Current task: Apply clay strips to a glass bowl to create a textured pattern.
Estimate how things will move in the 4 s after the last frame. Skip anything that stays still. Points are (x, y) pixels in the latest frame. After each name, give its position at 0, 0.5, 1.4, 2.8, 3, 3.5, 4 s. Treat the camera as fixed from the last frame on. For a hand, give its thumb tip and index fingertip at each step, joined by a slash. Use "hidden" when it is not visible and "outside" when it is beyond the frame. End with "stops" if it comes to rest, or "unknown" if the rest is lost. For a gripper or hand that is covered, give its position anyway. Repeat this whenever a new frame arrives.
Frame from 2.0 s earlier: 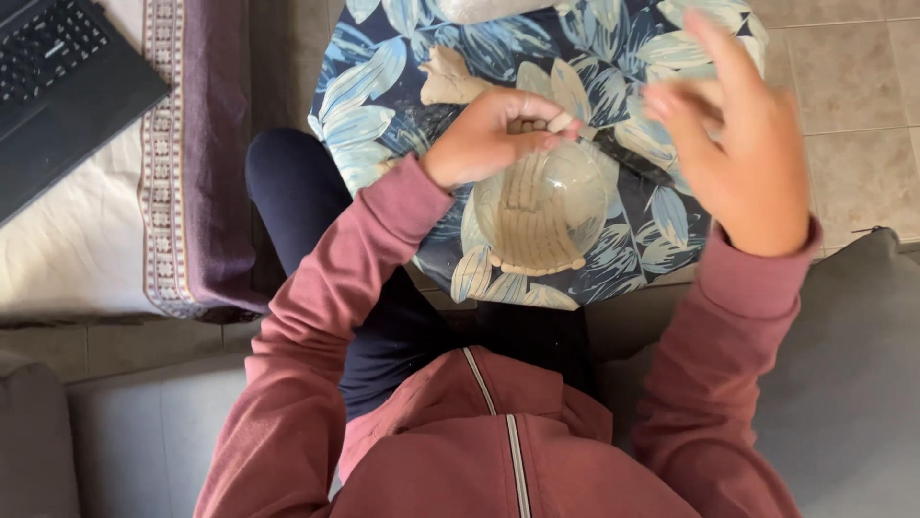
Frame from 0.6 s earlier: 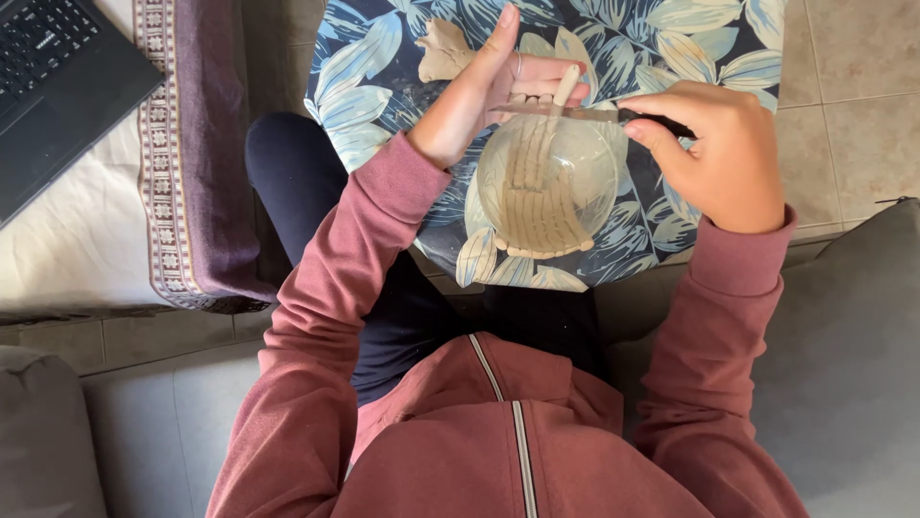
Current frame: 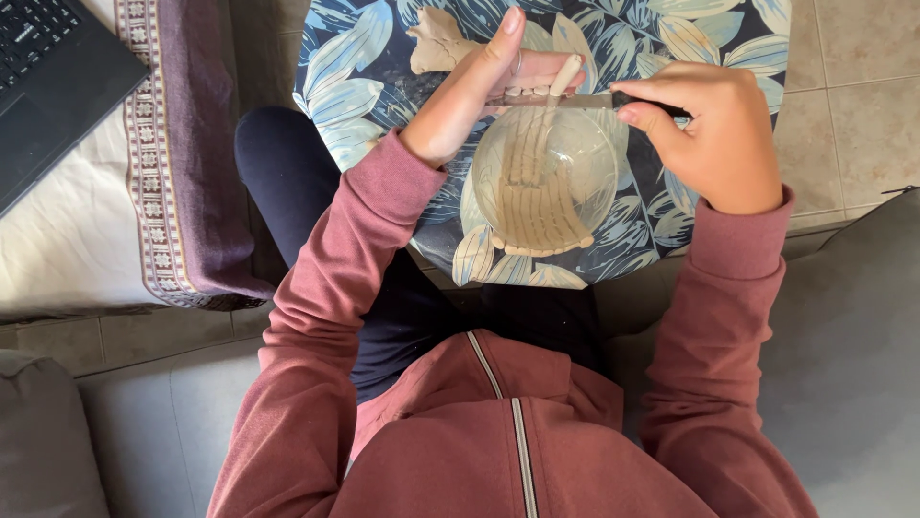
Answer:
black-handled knife: (598, 99) (598, 98) (607, 89) (643, 56) (643, 55) (640, 57) (637, 46)
short clay strip offcuts: (566, 73) (568, 81) (575, 82) (604, 25) (604, 26) (603, 30) (601, 35)
left hand: (503, 27)/(582, 67) (520, 47)/(581, 64) (475, 17)/(556, 14) (540, 110)/(560, 73) (537, 108)/(562, 88) (534, 120)/(572, 72) (529, 55)/outside
right hand: (626, 112)/(618, 90) (628, 112)/(615, 84) (633, 104)/(628, 70) (658, 74)/(657, 59) (655, 73)/(655, 57) (654, 74)/(653, 58) (640, 66)/(659, 40)

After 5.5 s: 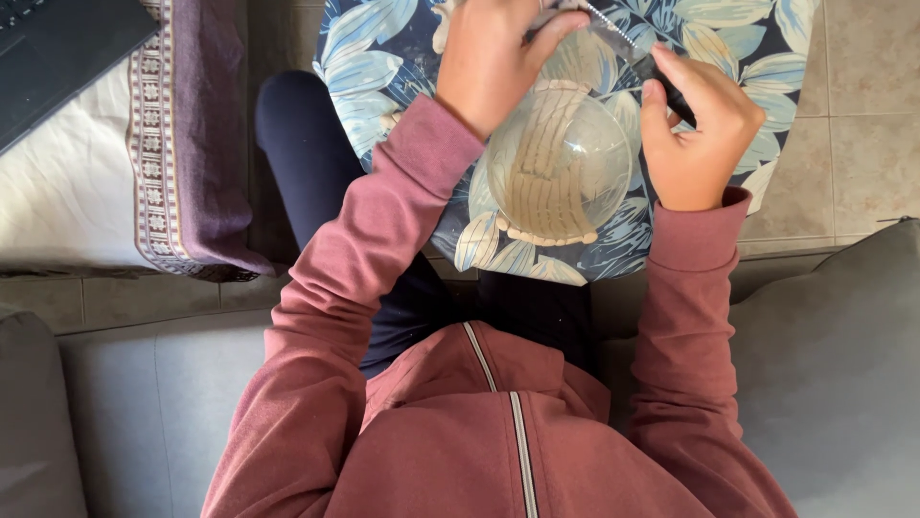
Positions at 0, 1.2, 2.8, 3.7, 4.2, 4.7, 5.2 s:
black-handled knife: (635, 58) (634, 67) hidden (661, 68) stops
glass bowl with clay strips: (558, 165) (558, 165) (558, 165) (558, 165) (558, 165) (558, 165) (579, 194)
short clay strip offcuts: hidden hidden hidden (351, 87) (425, 96) (438, 102) (403, 112)
left hand: (582, 19)/(568, 3) (494, 56)/(489, 17) unknown
right hand: (650, 88)/(653, 51) (657, 94)/(659, 78) (604, 59)/(574, 42) (617, 52)/(606, 23) (620, 33)/(619, 31) (503, 112)/(450, 69) (618, 164)/(610, 136)

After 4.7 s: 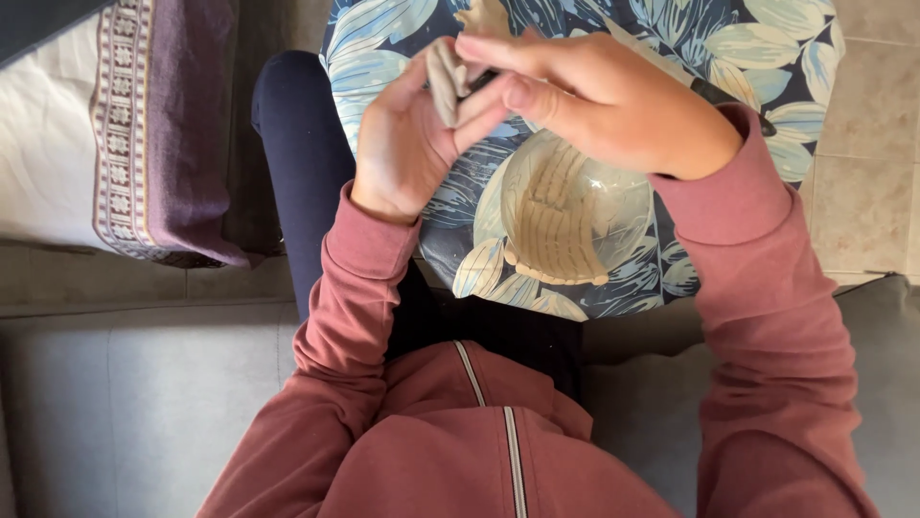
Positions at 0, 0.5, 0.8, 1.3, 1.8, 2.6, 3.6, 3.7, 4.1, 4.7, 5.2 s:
glass bowl with clay strips: (576, 203) (579, 190) (581, 183) (578, 186) (584, 186) (579, 179) (575, 185) (578, 185) (568, 194) (583, 109) (570, 165)
short clay strip offcuts: (444, 81) (408, 87) (441, 95) (510, 109) (512, 112) (510, 107) (503, 106) (504, 105) (459, 91) (464, 120) (495, 174)
left hand: (415, 56)/(459, 44) (386, 69)/(405, 75) (427, 61)/(454, 74) (564, 168)/(518, 93) (544, 150)/(524, 99) (529, 140)/(525, 92) (530, 143)/(516, 87) (530, 144)/(514, 87) (506, 120)/(475, 73) (500, 129)/(500, 73) (542, 254)/(548, 124)
right hand: (518, 97)/(466, 44) (621, 162)/(614, 134) (616, 128)/(611, 95) (627, 122)/(648, 63) (622, 121)/(618, 104) (600, 137)/(590, 80) (596, 152)/(584, 91) (599, 157)/(598, 92) (616, 155)/(636, 182) (652, 103)/(643, 71) (617, 183)/(584, 184)

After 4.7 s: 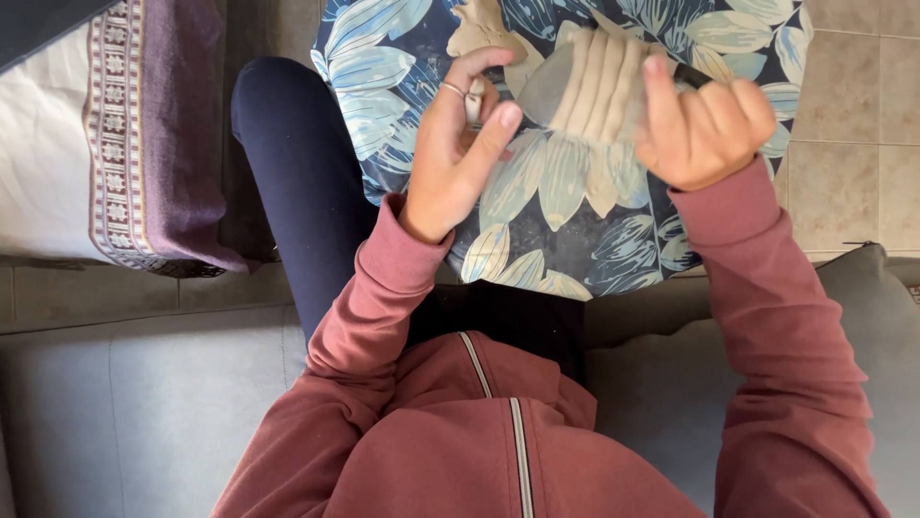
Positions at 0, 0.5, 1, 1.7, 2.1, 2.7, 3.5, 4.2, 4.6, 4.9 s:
glass bowl with clay strips: (592, 89) (579, 147) (583, 149) (593, 136) (591, 137) (591, 143) (591, 145) (586, 149) (586, 147) (592, 145)
short clay strip offcuts: (474, 101) (506, 156) hidden hidden hidden (527, 168) (526, 170) (522, 174) hidden hidden
left hand: (513, 109)/(510, 52) (553, 237)/(561, 104) (580, 254)/(594, 108) (577, 214)/(606, 117) (554, 229)/(607, 117) (533, 235)/(590, 108) (531, 240)/(587, 109) (519, 231)/(579, 100) (543, 226)/(590, 116) (546, 226)/(592, 114)
right hand: (660, 82)/(654, 49) (624, 165)/(591, 167) (625, 220)/(618, 188) (607, 212)/(590, 181) (597, 220)/(594, 163) (592, 220)/(595, 133) (595, 230)/(597, 152) (592, 247)/(590, 161) (579, 269)/(556, 199) (636, 242)/(634, 149)

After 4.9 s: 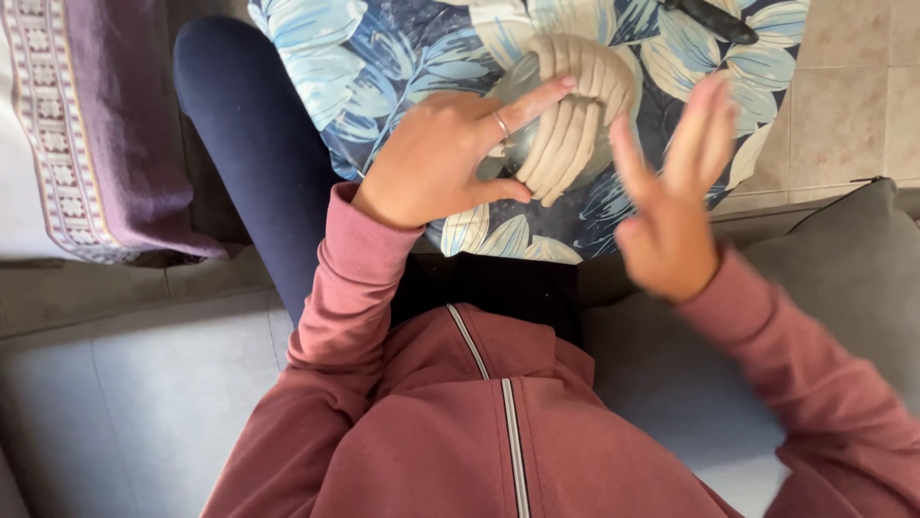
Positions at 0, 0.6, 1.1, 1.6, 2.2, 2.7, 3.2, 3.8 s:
glass bowl with clay strips: (566, 115) (568, 118) (561, 125) (558, 123) (564, 122) (572, 119) (573, 134) (574, 112)
left hand: (524, 205)/(563, 82) (525, 202)/(567, 85) (523, 204)/(564, 88) (520, 206)/(559, 81) (565, 193)/(519, 58) (569, 194)/(526, 59) (570, 208)/(525, 75) (571, 191)/(529, 51)
right hand: (616, 218)/(612, 117) (533, 270)/(569, 188) (600, 207)/(588, 120) (572, 264)/(555, 201) (652, 99)/(572, 76) (664, 61)/(566, 50) (602, 58)/(572, 46) (669, 42)/(555, 75)

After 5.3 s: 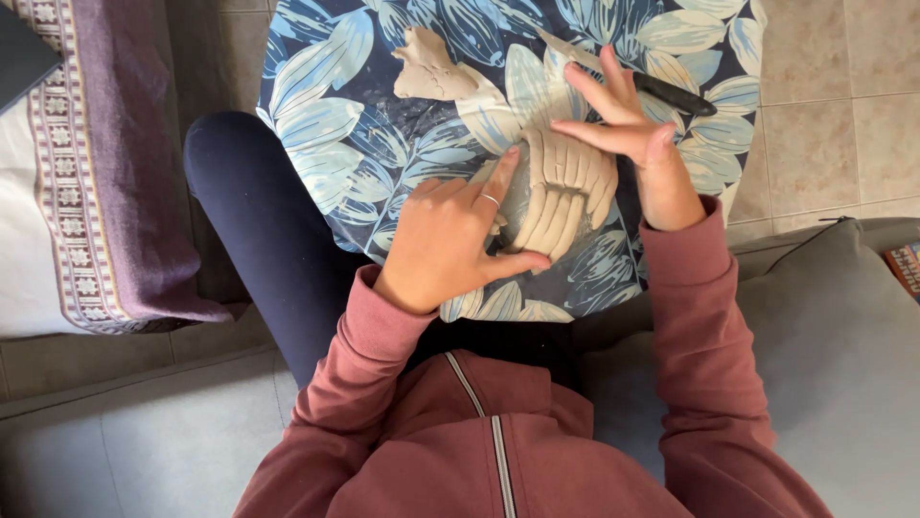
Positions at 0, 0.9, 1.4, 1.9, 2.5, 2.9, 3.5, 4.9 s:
right hand: (658, 140)/(553, 132) (637, 241)/(569, 207) (592, 180)/(563, 142) (679, 188)/(591, 148) (628, 240)/(557, 183) (620, 236)/(560, 187) (581, 263)/(541, 232) (582, 254)/(543, 185)

